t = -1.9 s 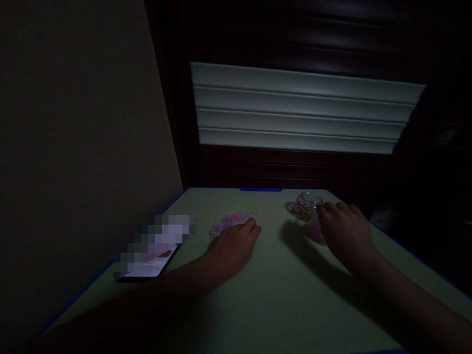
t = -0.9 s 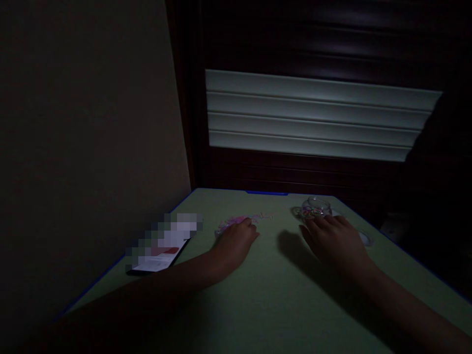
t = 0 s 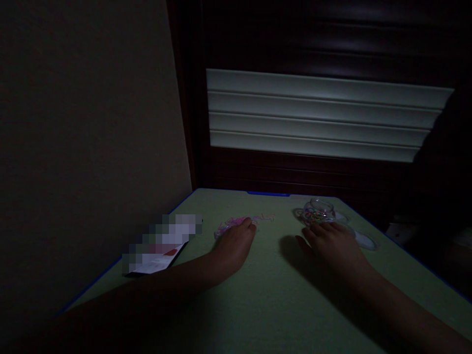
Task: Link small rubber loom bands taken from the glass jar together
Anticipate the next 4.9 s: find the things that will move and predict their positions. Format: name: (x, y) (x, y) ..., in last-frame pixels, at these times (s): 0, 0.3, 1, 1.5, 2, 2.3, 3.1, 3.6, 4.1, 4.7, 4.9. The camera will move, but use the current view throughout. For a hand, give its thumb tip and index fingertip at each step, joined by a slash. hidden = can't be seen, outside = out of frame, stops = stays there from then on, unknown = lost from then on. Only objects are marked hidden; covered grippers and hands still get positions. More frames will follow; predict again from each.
left hand: (248, 236)/(252, 238) (254, 234)/(256, 236) (263, 239)/(267, 238) (264, 240)/(266, 239) (264, 242)/(267, 240) (263, 241)/(266, 242) (262, 240)/(262, 242) (262, 240)/(262, 242) (262, 240)/(262, 242) (250, 220)/(249, 223) (240, 217)/(238, 221)
right hand: (303, 238)/(305, 240) (304, 235)/(303, 235) (287, 244)/(281, 227) (284, 242)/(278, 233) (284, 240)/(278, 238) (284, 244)/(279, 243) (327, 224)/(324, 222) (342, 225)/(337, 225) (322, 229)/(316, 227) (295, 260)/(297, 261) (296, 258)/(298, 261)

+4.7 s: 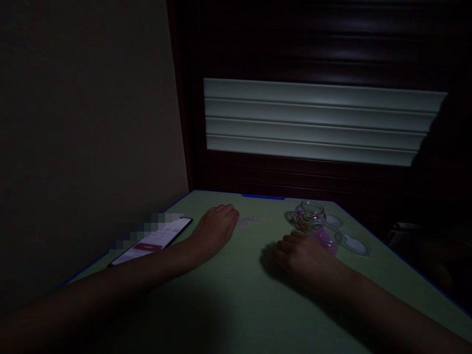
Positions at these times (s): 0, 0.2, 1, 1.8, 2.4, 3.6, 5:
left hand: (236, 219)/(236, 223) (228, 217)/(227, 221) (231, 229)/(233, 231) (233, 230)/(237, 229) (249, 239)/(254, 236) (255, 252)/(261, 250) (251, 244)/(256, 242)
right hand: (278, 261)/(281, 263) (279, 258)/(281, 262) (278, 260)/(281, 263) (279, 263)/(280, 266) (279, 246)/(277, 249) (273, 253)/(264, 253) (312, 227)/(309, 222)

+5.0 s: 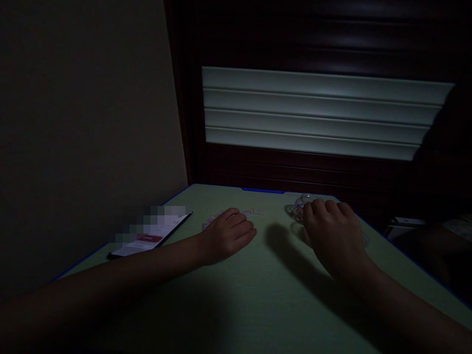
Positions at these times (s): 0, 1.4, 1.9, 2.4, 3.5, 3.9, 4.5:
left hand: (250, 235)/(256, 234) (238, 222)/(241, 221) (231, 222)/(235, 222) (229, 226)/(231, 227) (231, 223)/(235, 224) (238, 223)/(241, 223) (250, 231)/(253, 229)
right hand: (312, 219)/(308, 214) (280, 242)/(283, 247) (277, 243)/(282, 248) (278, 242)/(282, 248) (279, 243)/(282, 248) (279, 243)/(282, 248) (277, 239)/(274, 239)

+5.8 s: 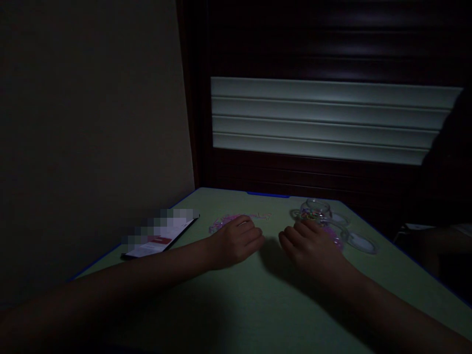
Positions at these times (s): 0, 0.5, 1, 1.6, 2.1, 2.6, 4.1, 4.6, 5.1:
left hand: (259, 244)/(261, 242) (258, 242)/(261, 241) (259, 242)/(261, 242) (256, 236)/(256, 237) (240, 227)/(239, 231) (232, 234)/(234, 233) (238, 231)/(239, 232) (251, 233)/(254, 232) (253, 229)/(257, 231)
right hand: (288, 243)/(285, 246) (315, 228)/(309, 226) (323, 225)/(320, 229) (305, 235)/(299, 235) (300, 242)/(295, 245) (298, 245)/(292, 246) stops

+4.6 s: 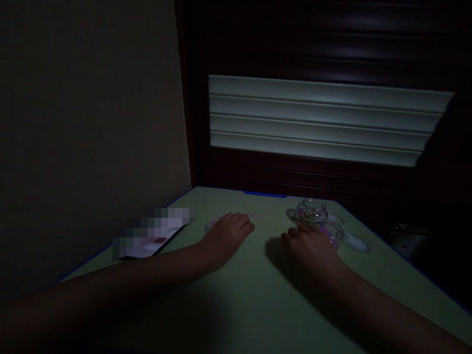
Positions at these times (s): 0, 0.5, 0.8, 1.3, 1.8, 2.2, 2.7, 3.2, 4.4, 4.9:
small pink loom band: hidden hidden (250, 222) (263, 235) (265, 238) (265, 239) (269, 237) hidden hidden hidden
left hand: (248, 232)/(251, 232) (249, 229)/(254, 230) (250, 222)/(252, 225) (263, 229)/(260, 233) (265, 231)/(262, 238) (267, 233)/(263, 239) (266, 233)/(262, 239) (266, 234)/(262, 239) (266, 235)/(263, 240) (265, 240)/(262, 244)
right hand: (293, 244)/(288, 246) (294, 245)/(288, 247) (289, 244)/(286, 247) (278, 241)/(273, 241) (275, 243)/(269, 243) (275, 246)/(270, 249) (279, 242)/(278, 247) (300, 230)/(294, 232) (317, 227)/(315, 227) (287, 248)/(284, 250)

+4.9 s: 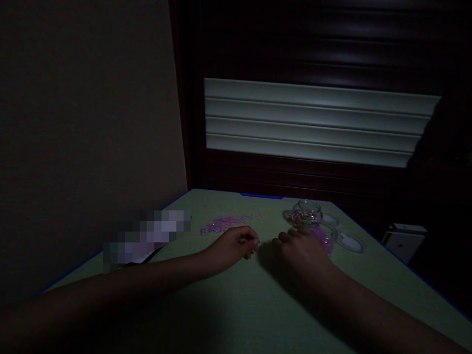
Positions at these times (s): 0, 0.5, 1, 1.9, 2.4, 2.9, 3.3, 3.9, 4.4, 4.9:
small pink loom band: hidden hidden hidden hidden hidden (252, 228) (257, 236) (260, 239) (262, 239) (263, 240)
left hand: (260, 242)/(257, 246) (248, 237)/(249, 242) (230, 224)/(228, 230) (235, 230)/(236, 232) (238, 229)/(239, 230) (253, 226)/(256, 228) (260, 232)/(258, 236) (261, 233)/(261, 236) (262, 235)/(262, 238) (263, 238)/(262, 243)
right hand: (282, 249)/(279, 252) (282, 248)/(281, 252) (281, 247)/(281, 252) (279, 247)/(281, 252) (279, 247)/(281, 252) (281, 248)/(282, 252) (279, 244)/(279, 248) (269, 248)/(273, 250) (277, 248)/(274, 250) (276, 246)/(275, 249)

